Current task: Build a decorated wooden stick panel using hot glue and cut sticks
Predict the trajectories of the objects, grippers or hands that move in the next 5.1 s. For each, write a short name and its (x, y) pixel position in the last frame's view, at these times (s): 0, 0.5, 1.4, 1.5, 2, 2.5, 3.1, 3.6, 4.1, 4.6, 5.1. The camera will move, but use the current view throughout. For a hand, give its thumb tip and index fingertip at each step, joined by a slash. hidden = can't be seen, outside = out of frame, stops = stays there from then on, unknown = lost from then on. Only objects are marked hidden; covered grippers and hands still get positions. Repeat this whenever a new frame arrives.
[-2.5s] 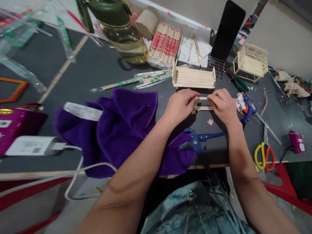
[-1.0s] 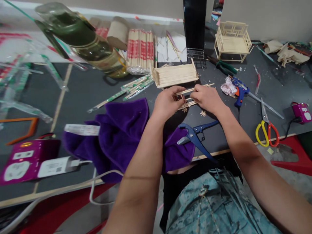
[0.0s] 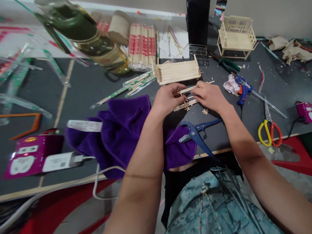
left hand: (186, 98)/(187, 89) (187, 98)/(188, 89) (187, 96)/(189, 87) (186, 95)/(188, 87) (186, 95)/(188, 87) (187, 96)/(189, 88) (187, 96)/(189, 88) (186, 91)/(188, 88) (184, 96)/(189, 87) stops
right hand: (196, 93)/(193, 96) (219, 85)/(214, 88) (224, 87)/(219, 86) (223, 87)/(217, 86) (228, 92)/(224, 95) (199, 93)/(195, 94) (197, 93)/(195, 96) stops

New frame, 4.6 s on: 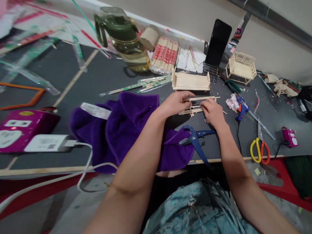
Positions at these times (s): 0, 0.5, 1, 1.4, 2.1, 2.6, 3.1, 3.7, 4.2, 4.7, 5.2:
left hand: (190, 104)/(195, 98) (190, 104)/(195, 98) (191, 107)/(195, 99) (192, 106)/(195, 99) (193, 106)/(194, 98) (191, 105)/(194, 98) (191, 105)/(195, 98) (191, 106)/(197, 100) (194, 98)/(196, 100) (188, 104)/(195, 97) (189, 106)/(195, 97)
right hand: (202, 105)/(198, 107) (202, 105)/(198, 108) (202, 105)/(198, 107) (222, 103)/(215, 104) (222, 114)/(220, 115) (236, 114)/(234, 116) (232, 112)/(231, 114) (202, 107)/(201, 108) (204, 105)/(201, 106) (195, 105)/(193, 107) (193, 105)/(192, 108)

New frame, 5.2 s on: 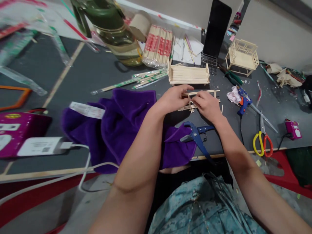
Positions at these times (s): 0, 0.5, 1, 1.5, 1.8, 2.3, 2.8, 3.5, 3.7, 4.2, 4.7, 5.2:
right hand: (193, 100)/(191, 103) (193, 100)/(191, 103) (206, 96)/(203, 99) (196, 100)/(196, 102) (196, 99)/(195, 102) (196, 99)/(195, 102) (196, 99)/(195, 103) (206, 95)/(203, 98) (208, 95)/(205, 97) (212, 100)/(206, 102) (222, 88)/(221, 94) (210, 93)/(208, 95)

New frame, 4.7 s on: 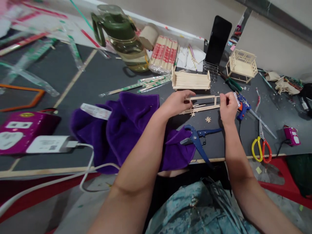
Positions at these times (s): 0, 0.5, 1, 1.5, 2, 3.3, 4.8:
short wooden crosspiece: hidden (215, 102) (240, 89) hidden hidden (201, 102) (200, 101)
right hand: (222, 93)/(221, 99) (210, 98)/(208, 100) (242, 91)/(238, 90) (210, 104)/(209, 106) (203, 104)/(203, 108) stops

